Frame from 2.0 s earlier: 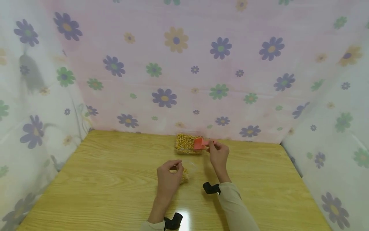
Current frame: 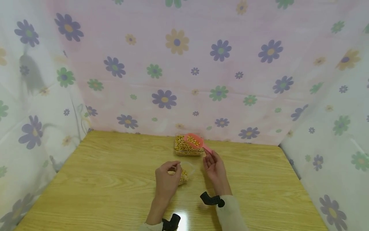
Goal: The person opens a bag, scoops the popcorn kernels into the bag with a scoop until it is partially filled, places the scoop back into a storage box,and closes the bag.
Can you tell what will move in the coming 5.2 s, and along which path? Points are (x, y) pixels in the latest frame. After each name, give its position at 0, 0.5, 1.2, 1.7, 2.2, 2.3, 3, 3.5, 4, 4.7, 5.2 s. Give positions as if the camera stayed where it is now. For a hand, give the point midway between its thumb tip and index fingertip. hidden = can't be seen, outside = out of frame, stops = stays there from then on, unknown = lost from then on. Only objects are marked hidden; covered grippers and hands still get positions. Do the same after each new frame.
pink plastic scoop: (197, 143) (196, 150) (197, 166) (195, 167) (198, 166) (200, 165) (198, 168) (197, 168) (196, 166) (197, 164) (207, 151)
right hand: (208, 149) (209, 157) (212, 168) (211, 168) (216, 166) (217, 166) (213, 166) (212, 165) (209, 162) (203, 160) (214, 152)

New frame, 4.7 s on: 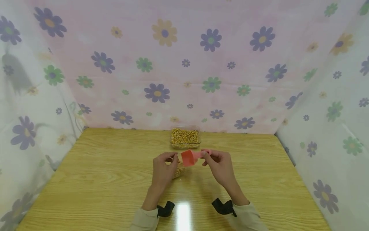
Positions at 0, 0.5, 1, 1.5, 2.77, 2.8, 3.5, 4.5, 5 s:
pink plastic scoop: (192, 157) (202, 144) (199, 134) (193, 136) (193, 136) (193, 136) (191, 144) (189, 160) (190, 161)
right hand: (198, 153) (209, 145) (199, 134) (199, 133) (206, 137) (206, 137) (205, 143) (203, 156) (204, 157)

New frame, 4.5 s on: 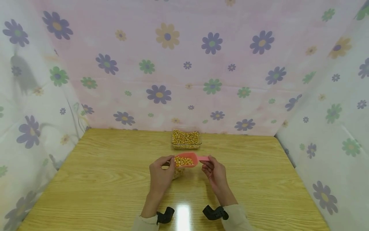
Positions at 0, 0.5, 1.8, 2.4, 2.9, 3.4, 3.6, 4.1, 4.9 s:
pink plastic scoop: (190, 160) (191, 161) (187, 161) (187, 161) (184, 163) (187, 162) (195, 158) (197, 137) (195, 138)
right hand: (203, 156) (205, 157) (201, 155) (193, 156) (181, 168) (184, 170) (195, 163) (205, 136) (201, 136)

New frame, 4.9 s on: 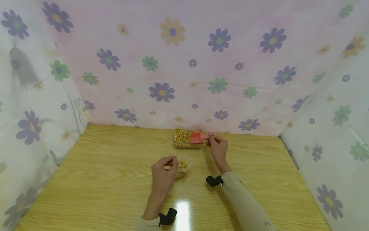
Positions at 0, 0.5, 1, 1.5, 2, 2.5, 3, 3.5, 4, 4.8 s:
pink plastic scoop: (198, 137) (195, 139) (194, 138) (196, 139) (195, 147) (193, 153) (188, 154) (183, 154) (183, 155) (198, 143)
clear plastic bag of kernels: (181, 167) (181, 167) (181, 168) (179, 166) (175, 164) (174, 166) stops
left hand: (174, 158) (174, 158) (173, 158) (172, 153) (167, 152) (166, 152) (166, 152) (164, 152) stops
right hand: (204, 136) (203, 138) (205, 140) (208, 142) (210, 148) (209, 152) (203, 149) (197, 149) (194, 150) (211, 142)

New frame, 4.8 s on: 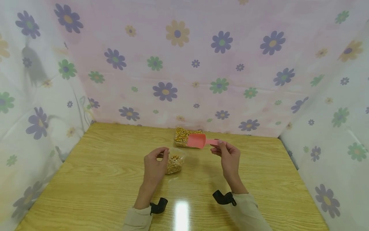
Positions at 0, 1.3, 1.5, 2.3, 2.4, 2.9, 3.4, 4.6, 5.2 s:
pink plastic scoop: (200, 141) (195, 137) (193, 137) (196, 137) (196, 136) (198, 139) (190, 151) (186, 155) (186, 154)
right hand: (213, 140) (202, 134) (201, 134) (206, 140) (208, 140) (211, 142) (205, 148) (198, 149) (193, 148)

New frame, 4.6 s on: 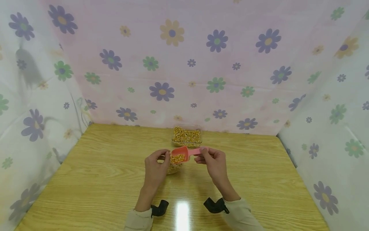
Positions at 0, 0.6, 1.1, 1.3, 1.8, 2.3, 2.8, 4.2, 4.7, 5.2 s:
pink plastic scoop: (183, 155) (183, 154) (182, 153) (183, 153) (196, 134) (198, 135) (197, 138) stops
left hand: (167, 153) (166, 152) (166, 152) (166, 152) (165, 152) (166, 153) (166, 153) (167, 154) (166, 155) (169, 165)
right hand: (195, 149) (190, 148) (184, 149) (186, 147) (208, 130) (207, 133) (204, 138) (182, 161) (179, 165) (183, 163)

